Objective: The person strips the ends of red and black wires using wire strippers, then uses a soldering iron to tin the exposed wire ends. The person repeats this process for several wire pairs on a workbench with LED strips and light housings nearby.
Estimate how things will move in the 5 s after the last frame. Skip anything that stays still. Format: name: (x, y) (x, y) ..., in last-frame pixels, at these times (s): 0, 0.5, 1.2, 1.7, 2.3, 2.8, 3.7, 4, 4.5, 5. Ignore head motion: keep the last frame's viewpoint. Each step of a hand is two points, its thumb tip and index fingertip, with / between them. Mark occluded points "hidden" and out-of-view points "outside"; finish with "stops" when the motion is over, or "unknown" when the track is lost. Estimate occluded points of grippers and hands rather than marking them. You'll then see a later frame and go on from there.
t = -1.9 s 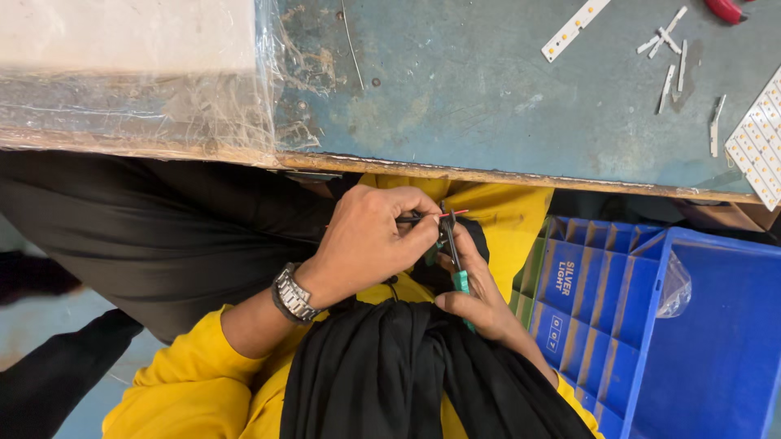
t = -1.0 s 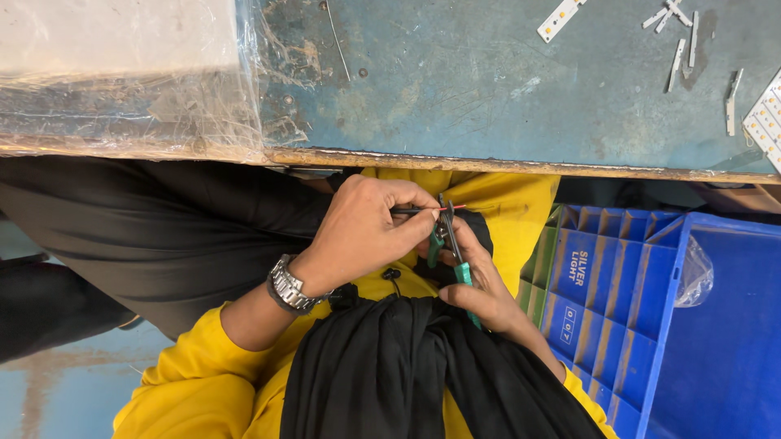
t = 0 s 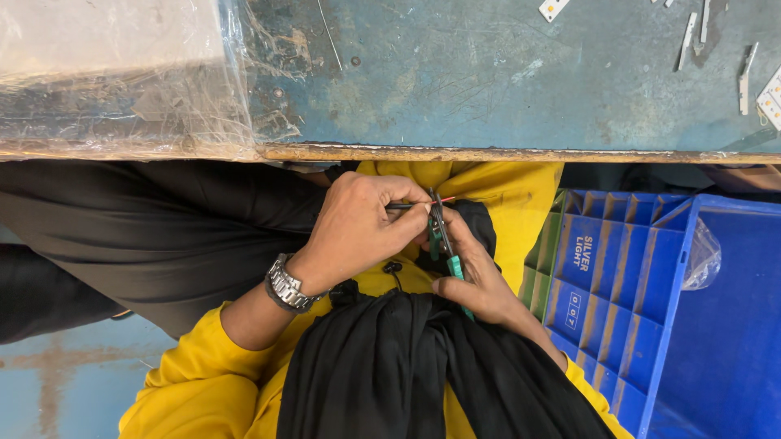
green-handled wire stripper: (444, 239) (439, 240) (434, 244) (446, 227) (434, 190) (439, 184) (434, 209) stops
red and black wire pair with connector: (399, 206) (394, 208) (392, 209) (407, 188) (397, 158) (403, 154) (394, 165) (394, 168) stops
left hand: (424, 207)/(425, 207) (418, 207)/(420, 205) (418, 211)/(421, 213) (432, 196)/(431, 188) (420, 164)/(421, 159) (429, 167)/(428, 151) (426, 172)/(430, 181) (422, 178)/(426, 187) stops
right hand: (438, 288)/(424, 210) (435, 289)/(419, 210) (432, 292)/(411, 219) (444, 262)/(427, 192) (420, 218)/(407, 138) (423, 216)/(414, 152) (427, 248)/(414, 171) (434, 262)/(415, 181) (432, 262)/(412, 183) (429, 261)/(413, 189)

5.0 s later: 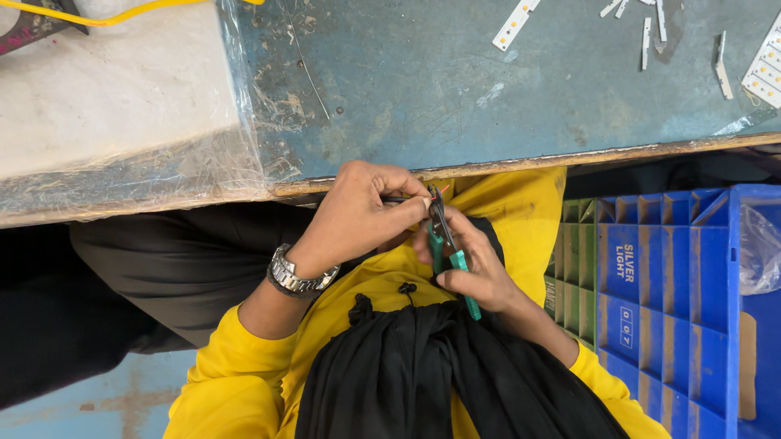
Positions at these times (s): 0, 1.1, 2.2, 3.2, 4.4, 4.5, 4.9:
green-handled wire stripper: (444, 235) (470, 230) (471, 236) (458, 241) (443, 250) stops
red and black wire pair with connector: (394, 199) (414, 190) (420, 197) (426, 204) (415, 212) stops
left hand: (423, 201)/(425, 209) (412, 198)/(434, 175) (421, 203)/(429, 195) (425, 207)/(433, 196) (421, 210)/(424, 208) stops
right hand: (444, 279)/(423, 213) (472, 278)/(447, 202) (470, 286)/(448, 204) (451, 277)/(434, 229) (436, 281)/(424, 234) stops

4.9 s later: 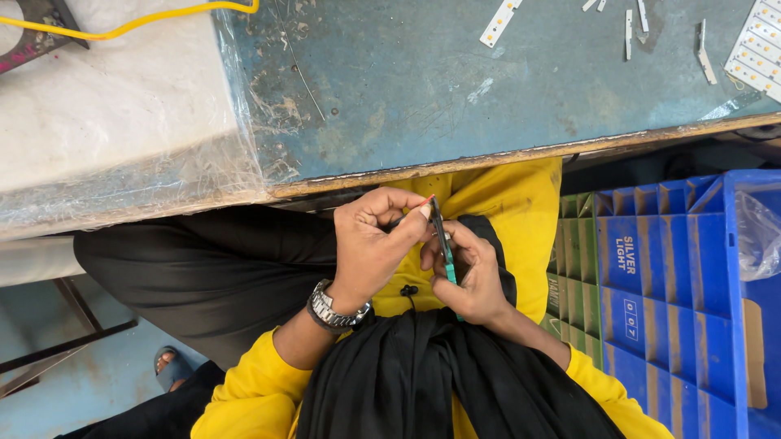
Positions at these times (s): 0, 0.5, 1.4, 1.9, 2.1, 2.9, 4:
green-handled wire stripper: (444, 249) (463, 257) (445, 254) (452, 254) (452, 255) (463, 254) (602, 186)
red and black wire pair with connector: (415, 212) (431, 221) (392, 227) (411, 211) (414, 212) (426, 215) (391, 209)
left hand: (421, 209)/(425, 203) (437, 223)/(439, 214) (414, 212)/(411, 203) (422, 230)/(417, 207) (419, 228)/(419, 207) (429, 229)/(427, 216) (396, 211)/(402, 204)
right hand: (438, 277)/(426, 237) (454, 277)/(454, 241) (460, 297)/(421, 243) (455, 288)/(428, 239) (456, 288)/(434, 252) (461, 293)/(447, 252) (574, 241)/(576, 182)

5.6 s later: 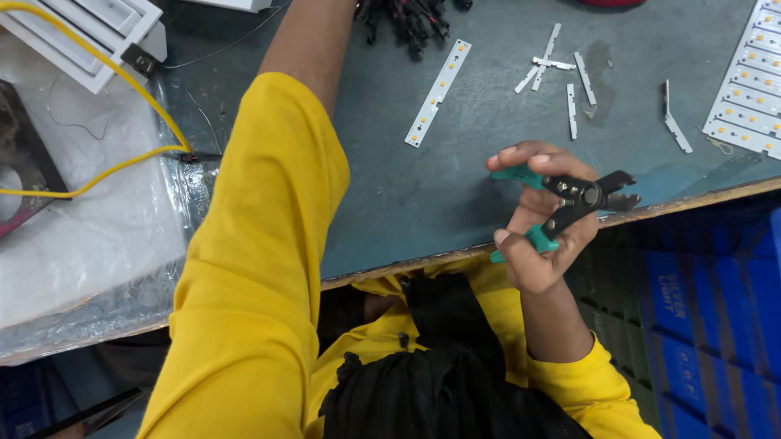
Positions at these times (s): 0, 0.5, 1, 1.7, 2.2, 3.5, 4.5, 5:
green-handled wire stripper: (564, 205) (579, 179) (597, 167) (468, 286) hidden hidden hidden (306, 258)
right hand: (502, 232)/(540, 167) (518, 212)/(569, 131) (587, 182)/(634, 99) (459, 305)/(441, 272) (352, 214)/(344, 197) (290, 190)/(284, 182) (274, 176)/(269, 179) (244, 207)/(240, 222)

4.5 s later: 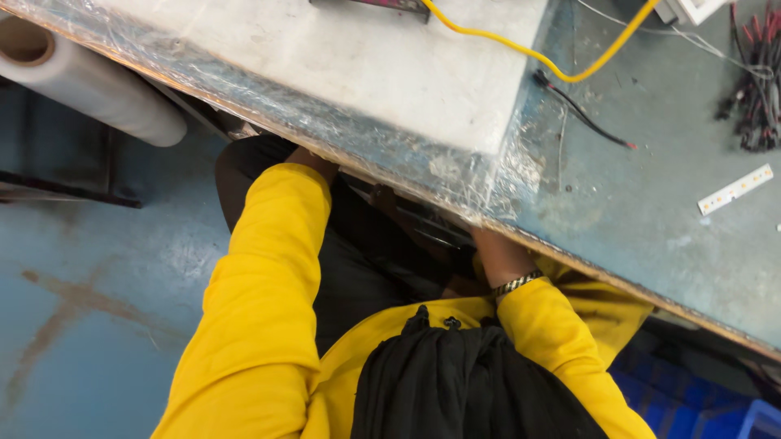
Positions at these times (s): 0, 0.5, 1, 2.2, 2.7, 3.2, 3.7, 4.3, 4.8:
green-handled wire stripper: hidden (437, 208) (439, 202) (495, 284) (527, 316) (531, 319) (507, 329) stops
left hand: (362, 89)/(356, 70) (380, 100)/(375, 76) (385, 99)/(381, 71) (506, 306)/(505, 305) (525, 320)/(525, 325) (536, 307)/(533, 308) (520, 295)/(521, 292) (512, 297)/(525, 288) (510, 303)/(521, 293)
right hand: (465, 124)/(446, 120) (432, 129)/(406, 136) (430, 133)/(404, 139) (517, 289)/(482, 280) (525, 329)/(508, 294) (517, 334)/(515, 295) (495, 365)/(495, 306) stops

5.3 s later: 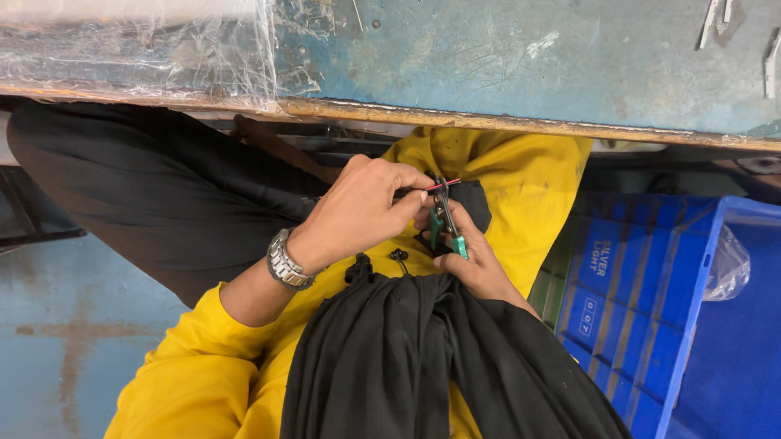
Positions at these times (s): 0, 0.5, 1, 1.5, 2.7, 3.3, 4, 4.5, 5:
green-handled wire stripper: (445, 222) (445, 223) (444, 223) (443, 222) (453, 219) (455, 221) (490, 214) (464, 225) (448, 220)
red and black wire pair with connector: (404, 191) (402, 192) (402, 193) (402, 193) (423, 192) (404, 171) (406, 183) stops
left hand: (422, 194)/(432, 186) (423, 195)/(431, 187) (422, 196)/(430, 185) (417, 196)/(428, 185) (438, 199)/(444, 186) (425, 178)/(429, 166) (428, 187)/(430, 178) (427, 177)/(427, 170) (430, 181)/(429, 179)
right hand: (441, 265)/(426, 202) (442, 268)/(425, 205) (444, 269)/(425, 203) (442, 267)/(421, 203) (452, 265)/(437, 195) (456, 266)/(437, 200) (471, 261)/(468, 185) (460, 267)/(444, 198) (444, 264)/(429, 196)

